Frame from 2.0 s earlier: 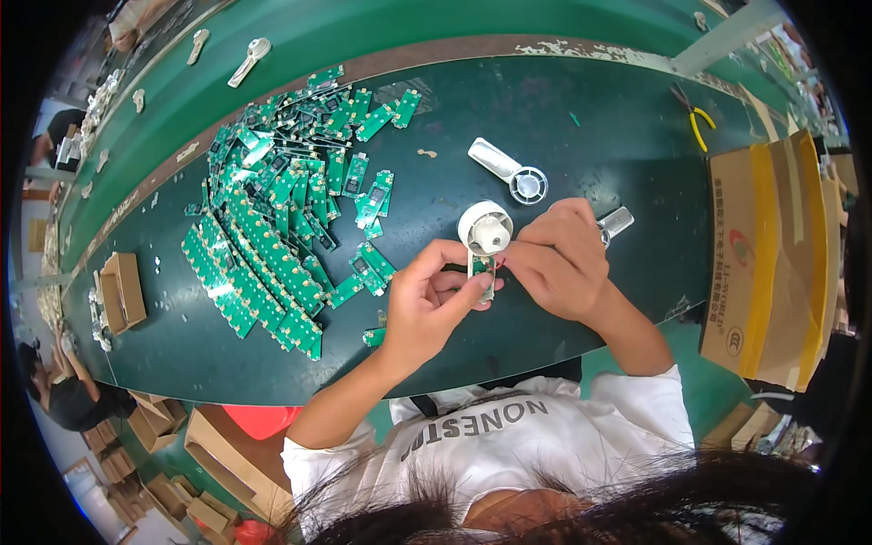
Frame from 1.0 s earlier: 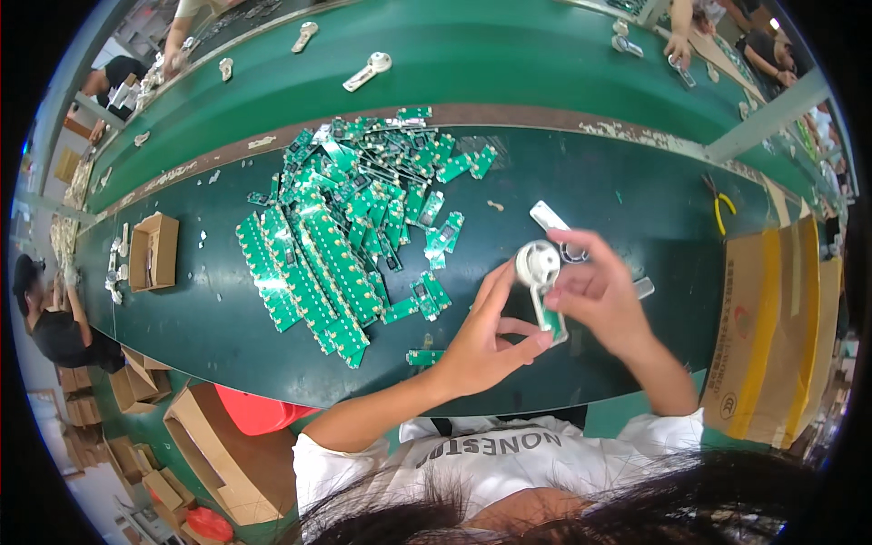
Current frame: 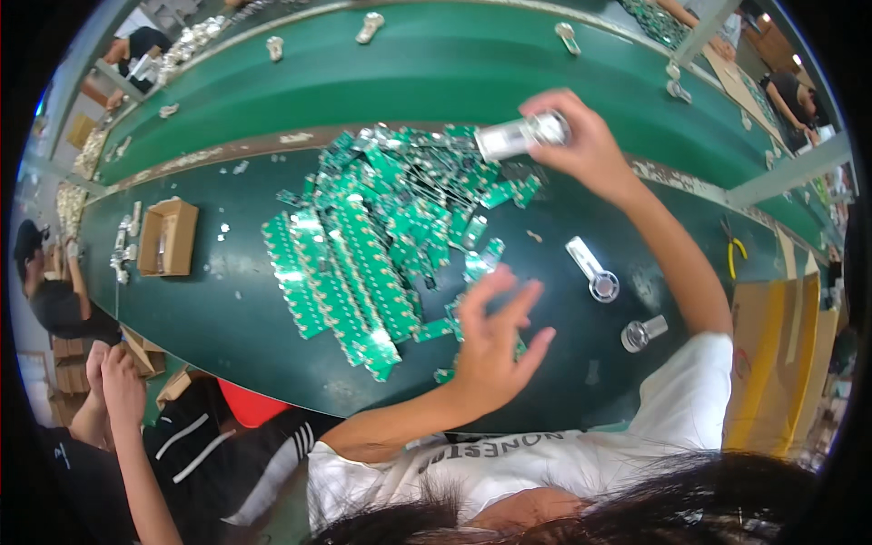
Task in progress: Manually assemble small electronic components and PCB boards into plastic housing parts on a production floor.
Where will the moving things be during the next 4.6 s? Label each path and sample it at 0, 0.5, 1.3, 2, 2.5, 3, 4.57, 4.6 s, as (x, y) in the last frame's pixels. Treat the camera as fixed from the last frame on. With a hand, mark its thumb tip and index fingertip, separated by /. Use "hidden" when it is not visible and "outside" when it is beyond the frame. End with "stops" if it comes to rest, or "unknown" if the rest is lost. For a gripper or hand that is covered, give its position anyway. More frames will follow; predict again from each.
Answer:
white mini fan housing: (525, 135) (604, 322) (612, 328) (613, 314) (594, 321) stops
small green circuit board: hidden hidden hidden hidden (530, 316) (547, 346) (551, 332) (551, 331)
left hand: (542, 327)/(532, 285) (553, 344)/(560, 334) (552, 350)/(549, 358) (502, 362)/(520, 333) (531, 318)/(530, 300) (546, 350)/(548, 342) stops
right hand: (533, 149)/(528, 116) (592, 332)/(598, 304) (561, 354)/(565, 343) (575, 342)/(580, 343) (556, 354)/(559, 352) stops

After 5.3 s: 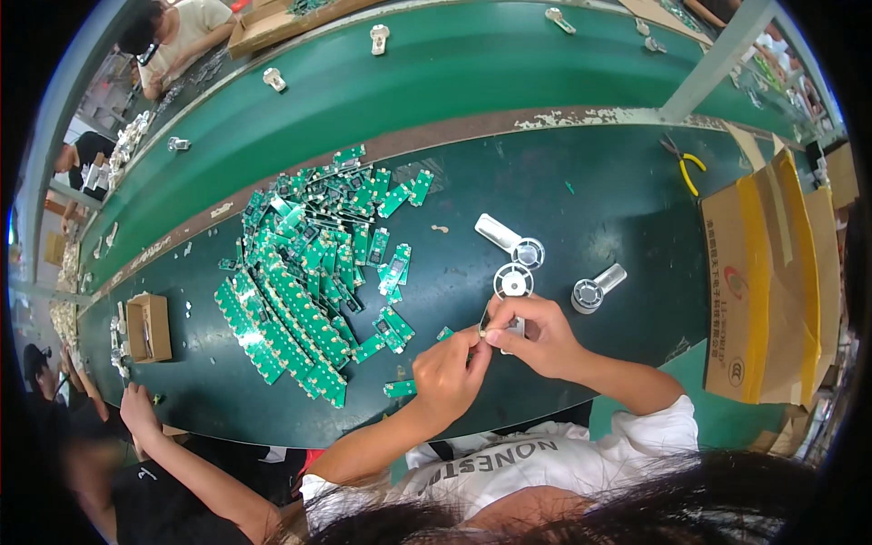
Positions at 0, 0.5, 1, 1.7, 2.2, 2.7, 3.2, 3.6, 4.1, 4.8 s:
white mini fan housing: (514, 293) (509, 290) (524, 292) (510, 307) (496, 312) (497, 315) (496, 318) (495, 315) (513, 308) (503, 282)
small green circuit board: (484, 319) (484, 315) (478, 338) (505, 342) (490, 344) (489, 341) (493, 349) (495, 349) hidden hidden
left hand: (483, 339)/(479, 335) (485, 333)/(478, 335) (481, 326)/(474, 334) (507, 331)/(503, 341) (488, 337)/(478, 339) (487, 339)/(476, 335) (496, 342)/(492, 319) (497, 340)/(489, 319) (513, 336)/(502, 315) (508, 328)/(464, 268)
right hand: (487, 339)/(493, 339) (490, 331)/(498, 335) (512, 304)/(501, 292) (523, 323)/(512, 312) (509, 328)/(502, 315) (513, 327)/(504, 315) (512, 331)/(507, 324) (511, 335)/(510, 323) (527, 320)/(519, 322) (502, 304)/(490, 243)

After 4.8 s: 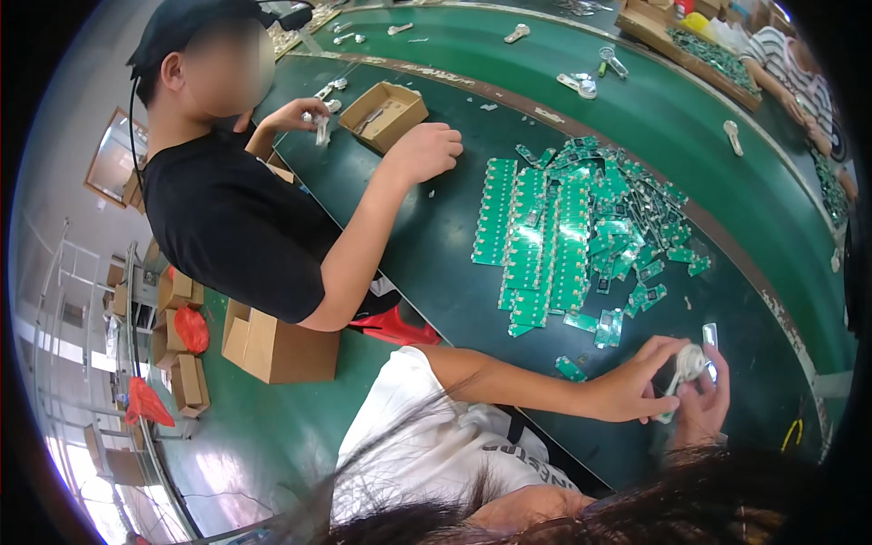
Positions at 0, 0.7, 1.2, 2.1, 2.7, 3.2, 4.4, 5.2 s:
white mini fan housing: (683, 376) (838, 303) stops
left hand: (671, 404)/(686, 344) (643, 421)/(663, 414) (638, 419)/(651, 421) (636, 422)/(651, 424) (636, 429)/(648, 427) (636, 426)/(646, 426) (635, 428)/(649, 428) (673, 136)/(698, 150)
right hand: (681, 388)/(704, 346) (793, 383)/(822, 352) unknown

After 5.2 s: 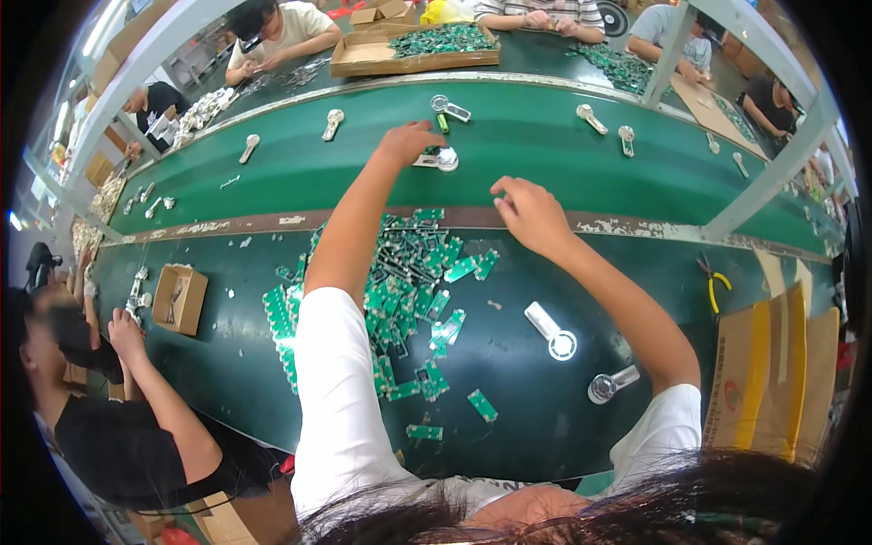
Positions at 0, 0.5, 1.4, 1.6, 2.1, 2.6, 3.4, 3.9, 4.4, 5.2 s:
white fan assembly with wired board and green battery: (439, 159) (478, 153) (539, 206) (549, 270) (529, 349) (523, 361) (531, 353) (532, 365) (529, 366) (510, 359)
left hand: (412, 149)/(444, 142) (466, 155)/(461, 152) (530, 227)/(531, 225) (528, 274)/(529, 261) (509, 336)/(498, 306) (510, 359)/(507, 333) (511, 367)/(511, 331) (521, 382)/(515, 339) (516, 383)/(513, 344) (514, 379)/(494, 343)
right hand: (502, 199)/(502, 193) (480, 177)/(499, 154) (541, 230)/(543, 227) (556, 277)/(552, 279) (552, 356)/(552, 354) (530, 372)/(520, 358) (526, 375)/(527, 359) (531, 380)/(550, 369) (535, 380)/(531, 375) (522, 385)/(518, 377)

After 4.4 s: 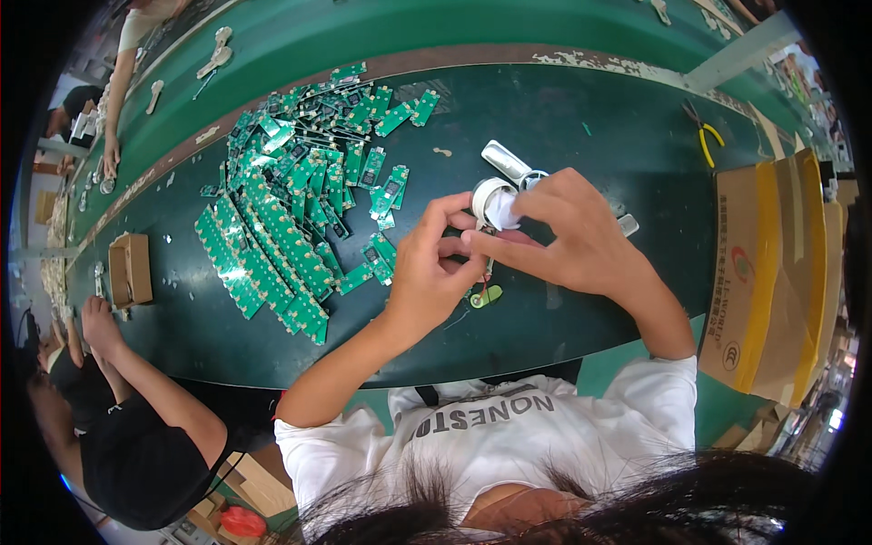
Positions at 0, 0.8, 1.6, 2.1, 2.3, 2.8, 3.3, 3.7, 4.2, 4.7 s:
white fan assembly with wired board and green battery: (493, 222) (468, 217) (518, 185) (498, 32) outside outside outside outside hidden hidden
white mini fan housing: (514, 166) (514, 166) (514, 166) (514, 166) (514, 166) (514, 166) (544, 174) (515, 241) (512, 238) (513, 248)
left hand: (485, 249)/(472, 200) (480, 244)/(445, 201) (463, 234)/(463, 194) (476, 301)/(491, 288) (459, 283)/(474, 264) (426, 268)/(445, 233) (466, 292)/(473, 273) (451, 268)/(450, 257) (471, 290)/(471, 266) (475, 294)/(475, 279)
right hand: (506, 242)/(497, 232) (492, 250)/(484, 239) (536, 189)/(533, 193) (493, 42)/(513, 43) outside (486, 30)/(497, 17) (552, 191)/(559, 156) (550, 242)/(516, 199) (515, 252)/(505, 192) (510, 267)/(470, 267)

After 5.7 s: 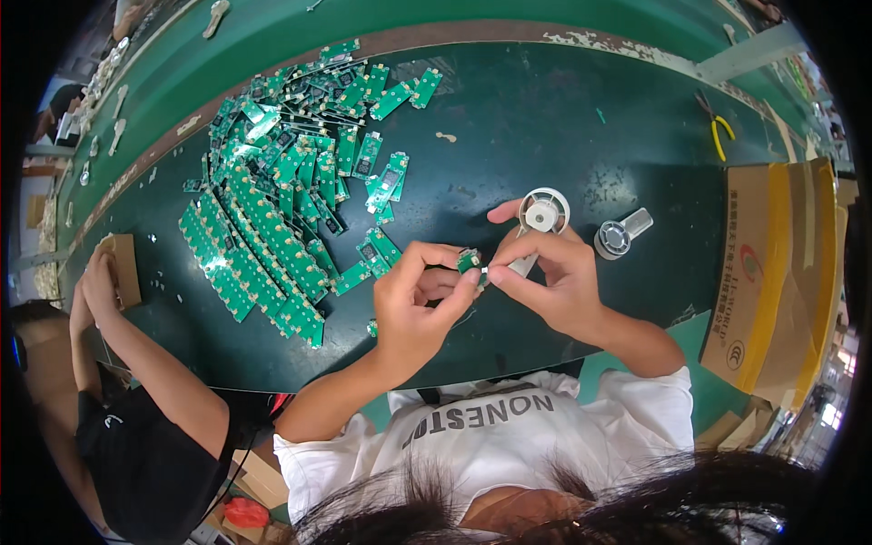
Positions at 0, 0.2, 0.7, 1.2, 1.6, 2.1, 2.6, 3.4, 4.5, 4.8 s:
white mini fan housing: (535, 232) (536, 230) (534, 234) (535, 232) (538, 228) (529, 234) (527, 236) (519, 230) (528, 227) (482, 247)
small green circuit board: (469, 262) (462, 264) (471, 266) (462, 259) (459, 258) (477, 269) (479, 271) (479, 265) (465, 243) (486, 296)
left hand: (468, 274)/(460, 247) (466, 269)/(453, 247) (467, 273)/(460, 234) (461, 260)/(450, 254) (454, 263)/(438, 225) (476, 276)/(462, 270) (476, 280)/(468, 279) (480, 282)/(472, 275) (462, 262)/(452, 257) (485, 293)/(479, 288)
right hand: (491, 281)/(499, 273) (493, 277)/(500, 269) (492, 277)/(500, 271) (491, 273)/(499, 271) (500, 261)/(506, 258) (492, 278)/(497, 275) (489, 278)/(493, 275) (488, 277)/(492, 277) (500, 250)/(484, 224) (491, 254)/(464, 243)

